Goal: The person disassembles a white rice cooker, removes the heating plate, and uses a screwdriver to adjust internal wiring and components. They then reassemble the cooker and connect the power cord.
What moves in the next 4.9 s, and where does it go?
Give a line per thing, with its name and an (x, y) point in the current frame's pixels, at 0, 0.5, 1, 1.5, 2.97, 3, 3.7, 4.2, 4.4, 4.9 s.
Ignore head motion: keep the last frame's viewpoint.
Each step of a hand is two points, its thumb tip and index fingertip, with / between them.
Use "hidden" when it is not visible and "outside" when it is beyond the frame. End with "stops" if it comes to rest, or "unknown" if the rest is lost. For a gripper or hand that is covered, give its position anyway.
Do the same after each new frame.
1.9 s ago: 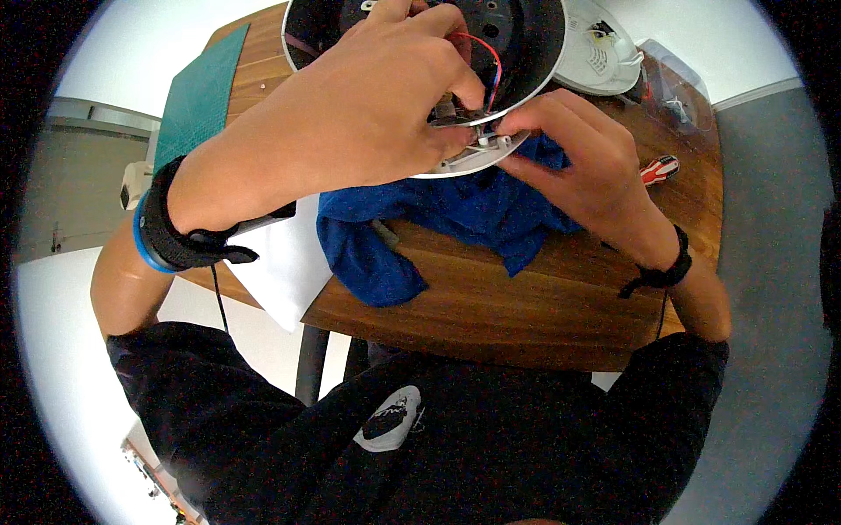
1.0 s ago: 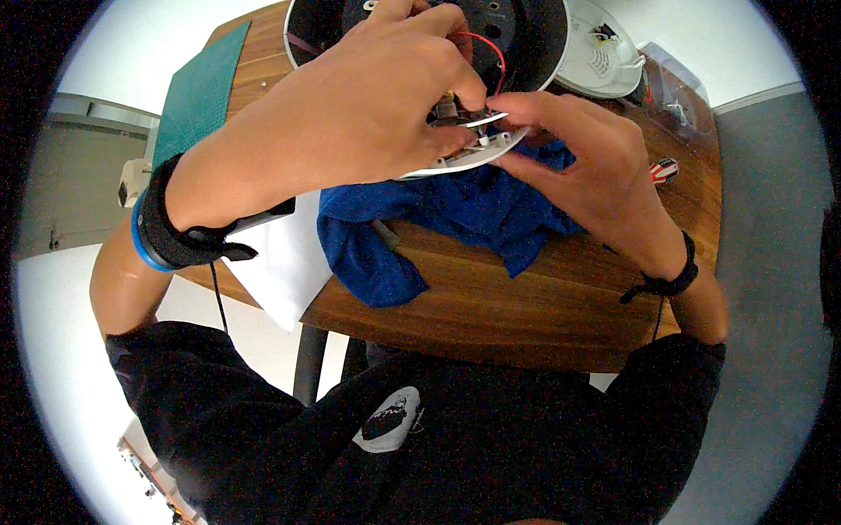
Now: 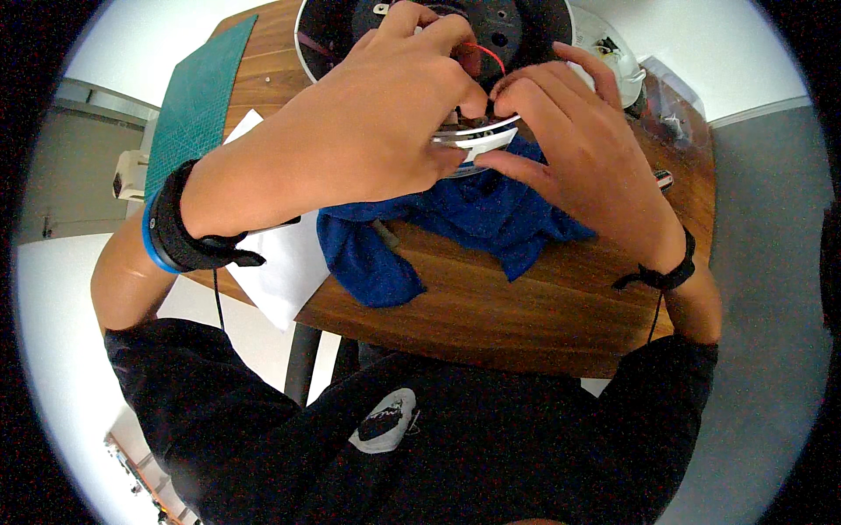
white rice cooker body: (435, 39) (435, 35) (440, 30) (438, 24) (428, 28) (426, 28) (440, 26) (420, 16) stops
white curved control panel: (470, 144) (463, 141) (448, 136) (454, 128) (411, 159) (410, 160) (384, 120) (364, 104) (369, 114) (358, 92)
metal switch lever assembly: hidden hidden (428, 64) (424, 72) (416, 65) (414, 65) (408, 57) (382, 36) stops
left hand: (469, 157)/(473, 127) (448, 149)/(470, 112) (411, 140)/(455, 103) (421, 131)/(444, 102) (370, 193)/(389, 170) (369, 197)/(389, 174) (352, 151)/(374, 131) (343, 122)/(344, 107) (352, 130)/(356, 116) (346, 109)/(346, 95)
right hand: (499, 152)/(504, 106) (487, 150)/(500, 110) (465, 142)/(483, 107) (461, 129)/(476, 93) (463, 113)/(449, 93) (461, 115)/(447, 94) (436, 117)/(435, 102) (417, 87)/(403, 87) (415, 93)/(403, 91) (407, 85)/(396, 83)

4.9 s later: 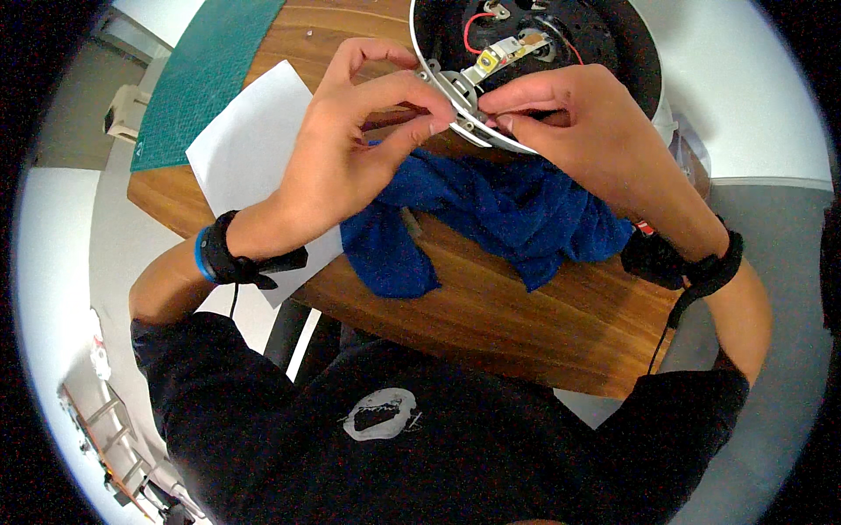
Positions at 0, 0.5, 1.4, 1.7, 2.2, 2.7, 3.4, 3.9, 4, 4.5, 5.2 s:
white rice cooker body: (536, 55) (525, 43) (502, 40) (499, 39) (492, 36) (500, 35) (490, 38) stops
white curved control panel: (453, 112) (435, 90) (417, 84) (413, 81) (415, 82) (396, 82) (388, 90) (391, 86) (385, 85) (387, 90) (391, 90)
metal switch lever assembly: (494, 59) (482, 44) (462, 44) (460, 39) (454, 40) (450, 43) (438, 59) (439, 64) (433, 62) (430, 69) (427, 70)
left hand: (434, 124)/(443, 113) (435, 116)/(417, 83) (429, 101)/(396, 53) (431, 106)/(395, 51) (427, 106)/(395, 58) (405, 107)/(385, 41) (385, 116)/(379, 48) (393, 115)/(378, 48) (388, 112)/(374, 46) (398, 125)/(372, 43) (409, 124)/(368, 43)
right hand: (504, 122)/(489, 112) (487, 101)/(470, 92) (458, 107)/(451, 96) (456, 101)/(454, 92) (454, 98)/(438, 29) (467, 88)/(427, 39) (446, 94)/(419, 50) (450, 101)/(419, 58) (443, 104)/(412, 57) (449, 105)/(414, 60) (453, 100)/(414, 57)

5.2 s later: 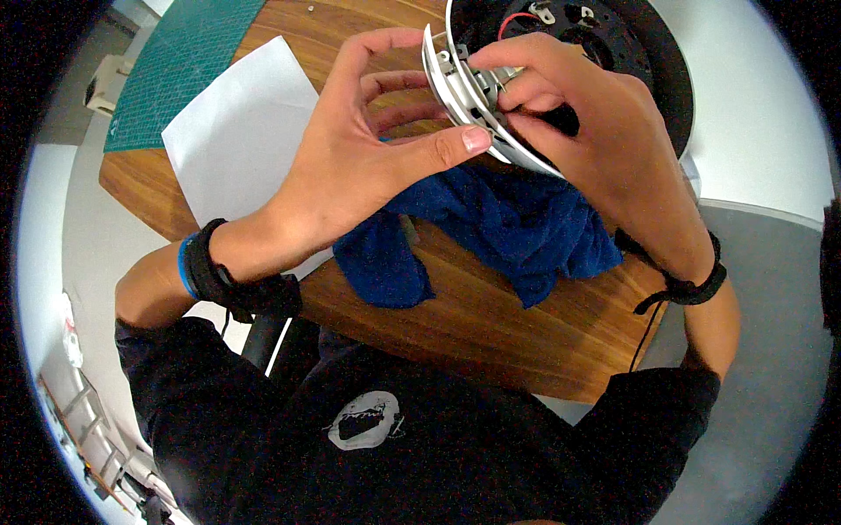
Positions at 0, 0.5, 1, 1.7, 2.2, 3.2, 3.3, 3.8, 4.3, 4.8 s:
white rice cooker body: (568, 68) (579, 77) (601, 84) (617, 102) (614, 103) (618, 108) (616, 108) (618, 112) (622, 113) (615, 103)
white curved control panel: (451, 98) (456, 104) (480, 118) (498, 138) (493, 138) (488, 141) (486, 143) (493, 151) (495, 153) (491, 145)
metal switch lever assembly: (494, 83) (502, 89) (525, 85) (544, 103) (542, 97) (539, 104) (537, 104) (539, 111) (545, 112) (534, 98)
left hand: (471, 141)/(425, 38) (479, 151)/(476, 50) (473, 155)/(513, 55) (483, 175)/(528, 85) (474, 168)/(520, 85) (477, 172)/(515, 88) (470, 171)/(508, 90) (489, 173)/(518, 93) (487, 174)/(523, 101) (494, 175)/(516, 105)
right hand: (516, 120)/(484, 66) (519, 131)/(490, 70) (534, 128)/(532, 83) (556, 143)/(560, 88) (556, 139)/(554, 88) (552, 148)/(557, 99) (552, 151)/(557, 100) (552, 146)/(556, 103) (533, 164)/(569, 116) (592, 170)/(558, 83)

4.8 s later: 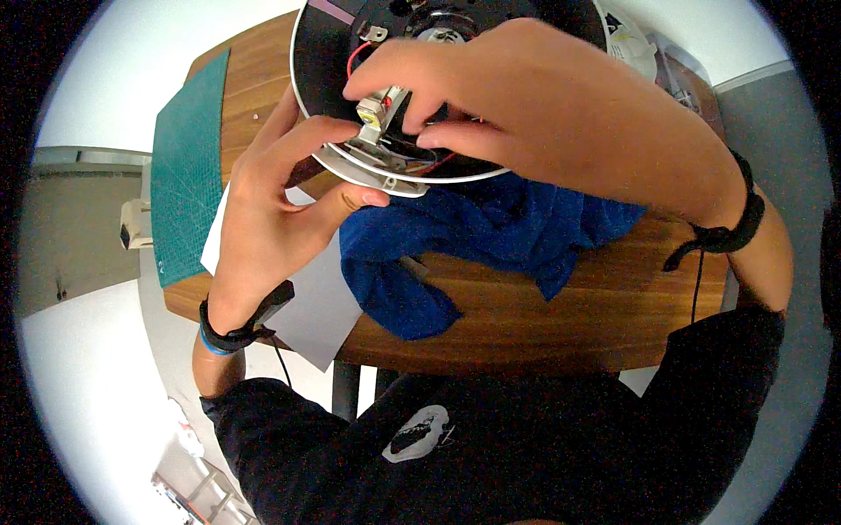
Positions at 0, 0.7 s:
white curved control panel: (365, 176) (341, 178)
metal switch lever assembly: (378, 113) (355, 98)
left hand: (385, 197)/(365, 131) (351, 198)/(333, 126)
right hand: (455, 144)/(384, 89) (676, 163)/(658, 146)

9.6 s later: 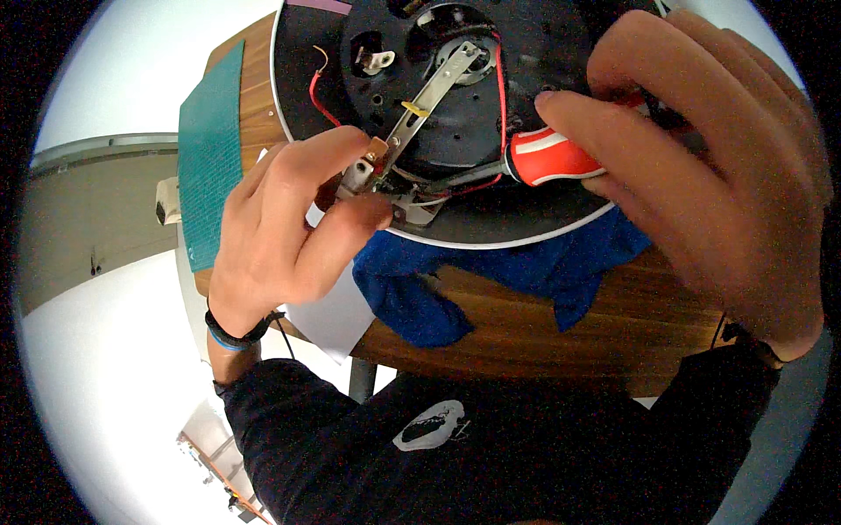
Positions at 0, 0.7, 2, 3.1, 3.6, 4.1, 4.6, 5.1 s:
white rice cooker body: (463, 85) (448, 73) (438, 45) (446, 54) (452, 57) (451, 56) (453, 50) (460, 60)
red and white screwdriver: hidden hidden (512, 178) hidden hidden hidden hidden (626, 205)
metal switch lever assembly: (388, 147) (371, 140) (351, 127) (341, 139) (338, 137) (360, 133) (360, 124) (374, 132)
left hand: (363, 209)/(363, 198) (351, 197)/(357, 179) (357, 188)/(351, 163) (362, 186)/(351, 146) (361, 182)/(344, 114) (364, 187)/(360, 159) (369, 173)/(362, 143) (369, 185)/(380, 162)

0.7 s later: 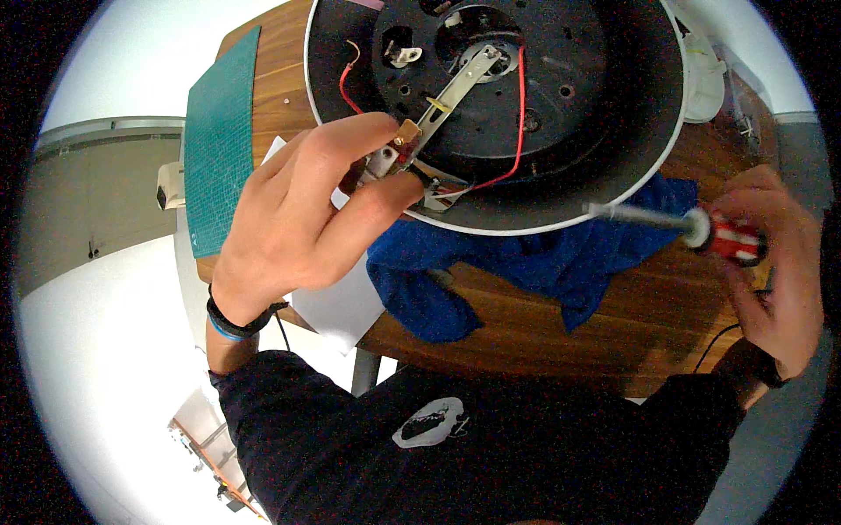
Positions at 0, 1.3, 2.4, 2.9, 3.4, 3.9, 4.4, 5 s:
white rice cooker body: (494, 76) (488, 46) (498, 59) (499, 60) (498, 59) (502, 53) (507, 65) (506, 37)
red and white screwdriver: hidden (570, 206) hidden hidden hidden hidden (637, 214) (672, 116)
metal switch lever assembly: (407, 138) (392, 125) (381, 138) (377, 134) (394, 129) (396, 120) (410, 130) (419, 110)
left hand: (381, 196)/(392, 179) (389, 187)/(387, 162) (394, 186)/(389, 145) (392, 179)/(381, 108) (394, 186)/(394, 158) (402, 173)/(400, 141) (401, 183)/(417, 162) (407, 177)/(429, 144)

